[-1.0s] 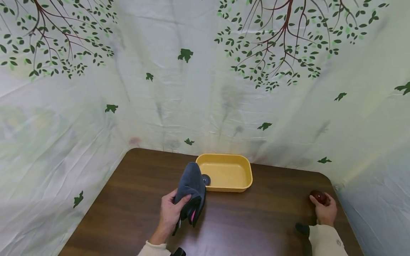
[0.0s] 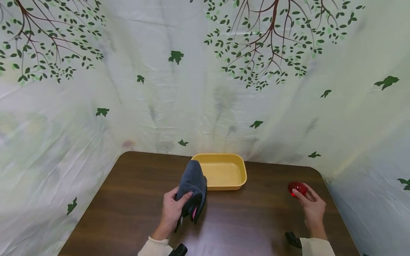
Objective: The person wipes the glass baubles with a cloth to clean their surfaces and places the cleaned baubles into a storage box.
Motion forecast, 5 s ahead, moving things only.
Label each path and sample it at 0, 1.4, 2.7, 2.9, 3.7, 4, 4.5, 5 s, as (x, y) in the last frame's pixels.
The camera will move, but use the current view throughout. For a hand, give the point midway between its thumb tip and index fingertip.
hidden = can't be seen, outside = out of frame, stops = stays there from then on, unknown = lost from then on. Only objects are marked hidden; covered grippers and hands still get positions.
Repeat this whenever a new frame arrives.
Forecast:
dark gray cleaning cloth: (193, 188) (200, 183) (202, 185) stops
red glass bauble: (297, 189) (215, 180) (211, 184) stops
left hand: (186, 189) (195, 185) (199, 187) stops
right hand: (293, 185) (210, 179) (206, 184) stops

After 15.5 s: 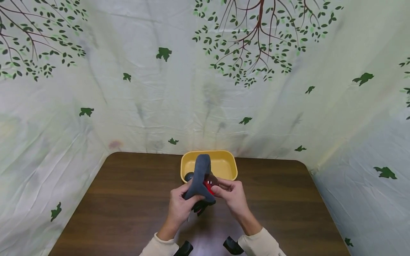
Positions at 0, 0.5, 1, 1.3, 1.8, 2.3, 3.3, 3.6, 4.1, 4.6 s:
dark gray cleaning cloth: (199, 186) (201, 188) (200, 186) (198, 185) (199, 188) (200, 187) (200, 187) (199, 189) (202, 194) (200, 187)

